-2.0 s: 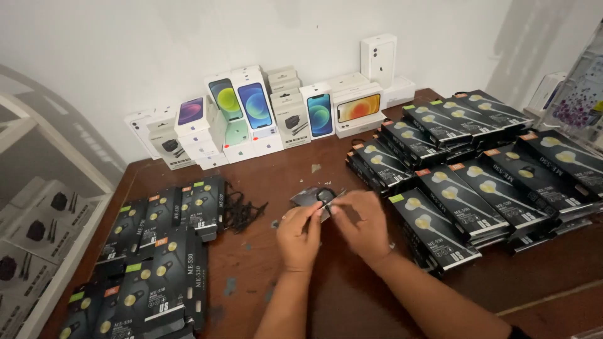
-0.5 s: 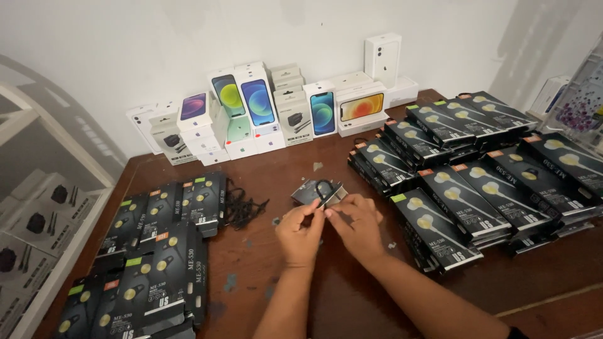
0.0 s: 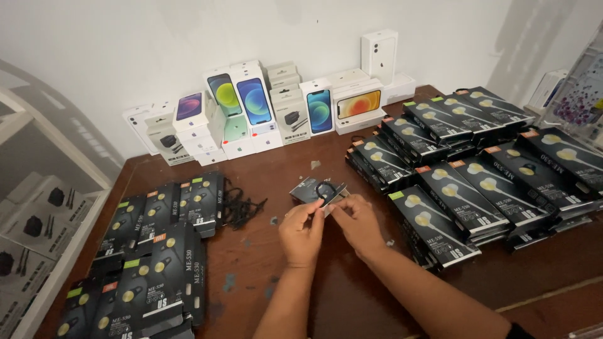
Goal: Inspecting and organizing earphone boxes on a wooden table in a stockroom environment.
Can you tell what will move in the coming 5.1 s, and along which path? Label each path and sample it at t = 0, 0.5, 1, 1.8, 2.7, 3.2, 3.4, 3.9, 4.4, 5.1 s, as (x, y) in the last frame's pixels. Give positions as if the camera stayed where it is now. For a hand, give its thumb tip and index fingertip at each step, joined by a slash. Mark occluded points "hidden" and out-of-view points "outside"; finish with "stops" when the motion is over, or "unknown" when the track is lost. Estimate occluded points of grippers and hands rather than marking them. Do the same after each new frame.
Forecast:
black ME-530 earphone box with orange label: (316, 194) (315, 196) (312, 192) (316, 193) (324, 186) (322, 188) (323, 188) (316, 192) (318, 194) (312, 209)
left hand: (321, 209)/(322, 201) (325, 211)/(327, 203) (330, 215)/(330, 199) (319, 207)/(315, 192) (324, 205)/(324, 200) (326, 208)/(325, 208) (328, 209)/(326, 209) (321, 209)/(317, 192) (321, 208)/(321, 199) (244, 203)/(278, 200)
right hand: (329, 207)/(332, 211) (331, 206)/(340, 207) (332, 204)/(336, 200) (337, 203)/(344, 214) (327, 210)/(333, 201) (331, 207)/(332, 202) (331, 208)/(332, 204) (328, 208)/(326, 203) (332, 207)/(330, 200) (336, 233)/(330, 194)

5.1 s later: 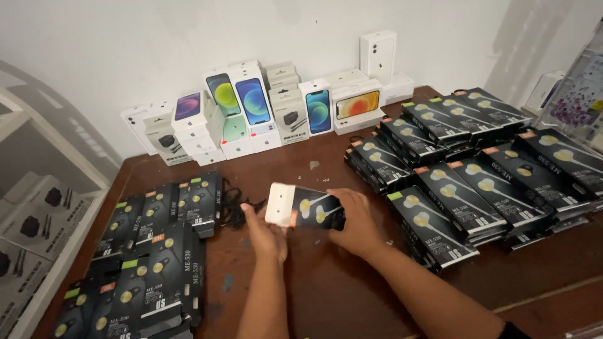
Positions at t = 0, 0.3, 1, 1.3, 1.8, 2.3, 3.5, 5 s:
black ME-530 earphone box with orange label: (311, 208) (316, 194) (317, 187) (305, 188) (309, 186) (311, 187) (298, 187) (301, 191)
left hand: (243, 203)/(276, 199) (270, 207)/(267, 203) (326, 209)/(315, 200) (301, 203)/(293, 194) (312, 209)/(298, 194) (320, 203)/(299, 194) (318, 197)/(292, 194) (328, 200)/(292, 196)
right hand: (334, 232)/(329, 193) (328, 230)/(337, 187) (322, 228)/(339, 187) (324, 221)/(331, 188) (323, 224)/(333, 200) (319, 216)/(329, 192) (322, 219)/(323, 200) (332, 218)/(326, 201)

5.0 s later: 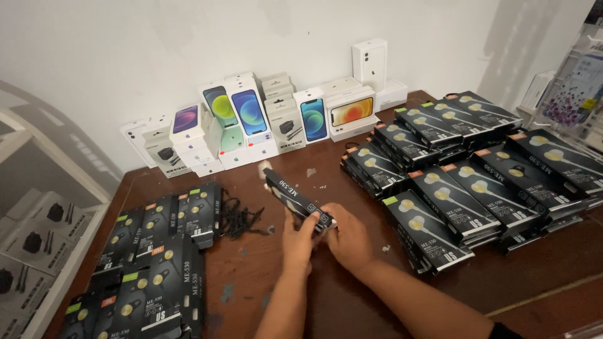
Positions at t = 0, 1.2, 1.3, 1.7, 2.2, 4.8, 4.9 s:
black ME-530 earphone box with orange label: (297, 200) (309, 190) (311, 189) (312, 187) (313, 186) (325, 215) (325, 215)
left hand: (323, 207)/(289, 204) (318, 224)/(290, 198) (318, 227)/(295, 199) (312, 228)/(299, 200) (306, 228)/(295, 198) (343, 242)/(343, 234) (354, 248)/(342, 239)
right hand: (329, 225)/(322, 209) (328, 225)/(334, 197) (328, 223)/(334, 194) (339, 216)/(330, 196) (328, 214)/(331, 198) unknown

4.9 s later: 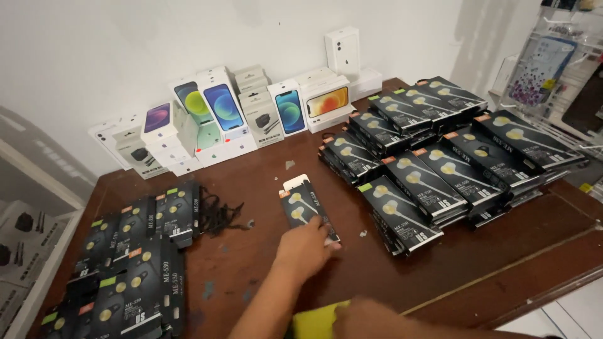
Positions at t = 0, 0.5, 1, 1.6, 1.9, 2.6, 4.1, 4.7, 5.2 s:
black ME-530 earphone box with orange label: (307, 211) (302, 218) (291, 230) (296, 235) (296, 232) (293, 223) (297, 199) (297, 204) (295, 209)
yellow and dark grey cloth: (316, 322) (363, 311) (347, 264) (324, 204) (335, 218) (355, 295) (349, 304) stops
left hand: (338, 243)/(325, 234) (324, 265)/(324, 244) (322, 281)/(318, 258) (324, 285)/(322, 257) (325, 282)/(320, 254) (311, 265)/(313, 246) (309, 236)/(305, 210) (308, 245)/(316, 225) (311, 245)/(314, 228)
right hand: outside (347, 331)/(329, 314) (321, 246)/(317, 245) (300, 197)/(298, 199) (308, 213)/(305, 217) outside/(309, 337) (317, 212)/(309, 208) (321, 220)/(316, 208) (321, 224)/(317, 207)

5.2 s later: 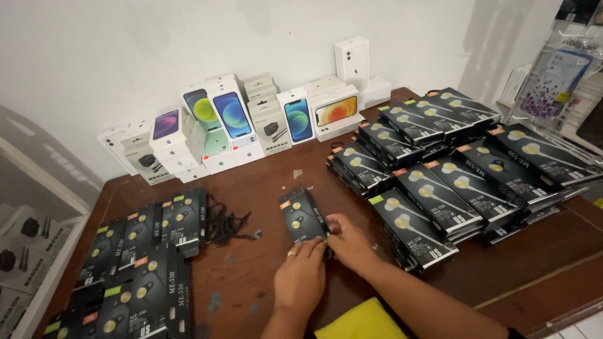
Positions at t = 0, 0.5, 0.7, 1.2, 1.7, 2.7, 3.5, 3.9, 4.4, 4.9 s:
black ME-530 earphone box with orange label: (304, 221) (299, 223) (302, 223) (303, 223) (303, 223) (302, 227) (301, 224) (304, 226) (304, 231) (298, 199)
yellow and dark grey cloth: (360, 323) (360, 323) (361, 330) (356, 331) (364, 262) (342, 241) (344, 239) (356, 331) (366, 332) (366, 332)
left hand: (320, 259)/(324, 242) (319, 264)/(319, 252) (324, 266)/(325, 245) (325, 265)/(326, 245) (317, 265)/(324, 248) (318, 270)/(323, 254) (323, 266)/(323, 257) (322, 269)/(326, 251) (302, 248)/(277, 224) (298, 242)/(284, 219)
right hand: (331, 237)/(326, 219) (319, 255)/(318, 259) (343, 338)/(330, 335) outside/(338, 324) (354, 254)/(342, 226) (327, 231)/(324, 225) (331, 235)/(328, 227) outside/(358, 323) (322, 249)/(322, 224) (326, 237)/(326, 205)

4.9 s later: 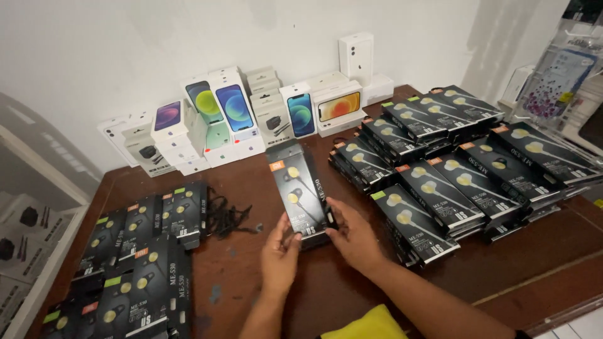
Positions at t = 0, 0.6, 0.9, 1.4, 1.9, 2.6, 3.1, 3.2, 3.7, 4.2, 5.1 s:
black ME-530 earphone box with orange label: (300, 193) (305, 193) (310, 196) (297, 190) (309, 197) (305, 194) (325, 191) (319, 193) (311, 197) (305, 196) (180, 262)
left hand: (298, 236)/(285, 213) (325, 248)/(315, 226) (308, 239)/(301, 220) (313, 243)/(315, 223) (307, 239)/(297, 212) (322, 249)/(299, 215) (338, 256)/(321, 218) (330, 252)/(316, 217) (310, 241)/(308, 218) (300, 241)/(291, 211) (184, 303)/(154, 284)
right hand: (326, 232)/(328, 199) (321, 238)/(312, 225) (331, 232)/(320, 230) (322, 236)/(315, 210) (323, 234)/(335, 199) (316, 243)/(325, 203) (330, 234)/(319, 221) (336, 226)/(329, 202) (325, 237)/(336, 200) (320, 231)/(330, 192) (198, 307)/(200, 246)

